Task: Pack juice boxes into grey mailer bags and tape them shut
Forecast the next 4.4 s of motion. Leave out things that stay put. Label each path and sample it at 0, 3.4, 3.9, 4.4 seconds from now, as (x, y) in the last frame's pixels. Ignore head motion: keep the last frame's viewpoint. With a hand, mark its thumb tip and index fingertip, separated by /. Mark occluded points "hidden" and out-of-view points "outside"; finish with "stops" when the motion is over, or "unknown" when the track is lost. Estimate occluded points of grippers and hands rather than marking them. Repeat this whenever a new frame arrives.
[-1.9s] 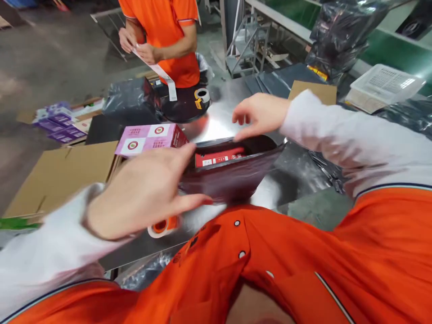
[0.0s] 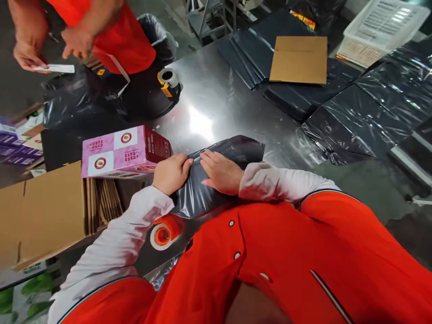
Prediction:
grey mailer bag with red juice box inside: (215, 176) (228, 161) stops

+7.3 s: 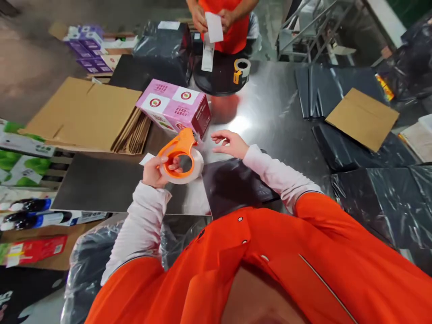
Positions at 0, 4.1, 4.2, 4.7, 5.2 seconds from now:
grey mailer bag with red juice box inside: (236, 187) (236, 184) (230, 184) (227, 179) (206, 180)
orange tape dispenser with clear tape: (182, 159) (228, 257) (241, 247) (236, 236) (209, 245)
left hand: (167, 154)/(178, 146) (220, 263)/(221, 239) (235, 257)/(230, 233) (231, 244)/(224, 228) (196, 254)/(193, 235)
right hand: (210, 151)/(211, 138) (238, 220)/(235, 198) (228, 221)/(226, 199) (255, 218)/(237, 209) (195, 227)/(179, 216)

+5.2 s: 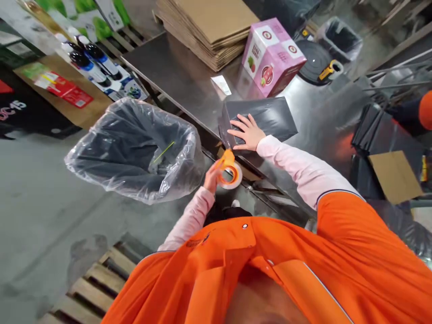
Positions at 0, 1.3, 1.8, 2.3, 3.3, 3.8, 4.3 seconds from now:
grey mailer bag with red juice box inside: (260, 123) (255, 124) (267, 129) (282, 134) (282, 134) (265, 152) (273, 143)
orange tape dispenser with clear tape: (229, 171) (189, 124) hidden hidden (247, 101) (217, 149) (225, 160)
left hand: (221, 167)/(220, 156) (188, 128)/(193, 127) unknown
right hand: (232, 148)/(226, 131) (313, 90)/(301, 109) unknown

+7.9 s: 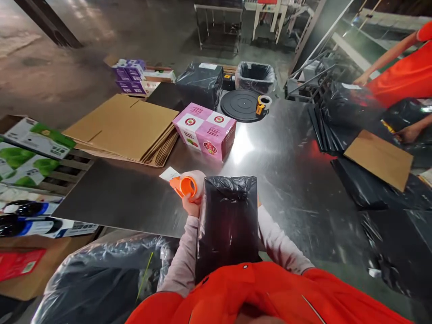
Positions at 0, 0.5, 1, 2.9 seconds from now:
grey mailer bag with red juice box inside: (228, 225) (252, 206) (255, 229) (249, 220)
orange tape dispenser with clear tape: (188, 186) (188, 194) (188, 177) (244, 294)
left hand: (196, 184)/(205, 182) (186, 209)/(201, 194) (177, 187)/(184, 173) (241, 318)/(228, 285)

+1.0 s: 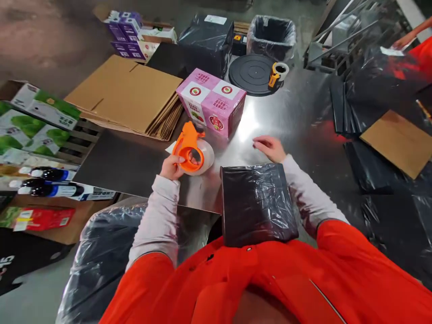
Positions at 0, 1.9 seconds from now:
grey mailer bag with red juice box inside: (257, 203) (251, 195)
orange tape dispenser with clear tape: (192, 151) (241, 254)
left hand: (182, 160)/(189, 147) (238, 270)/(228, 247)
right hand: (251, 145)/(250, 143) (286, 248)/(253, 226)

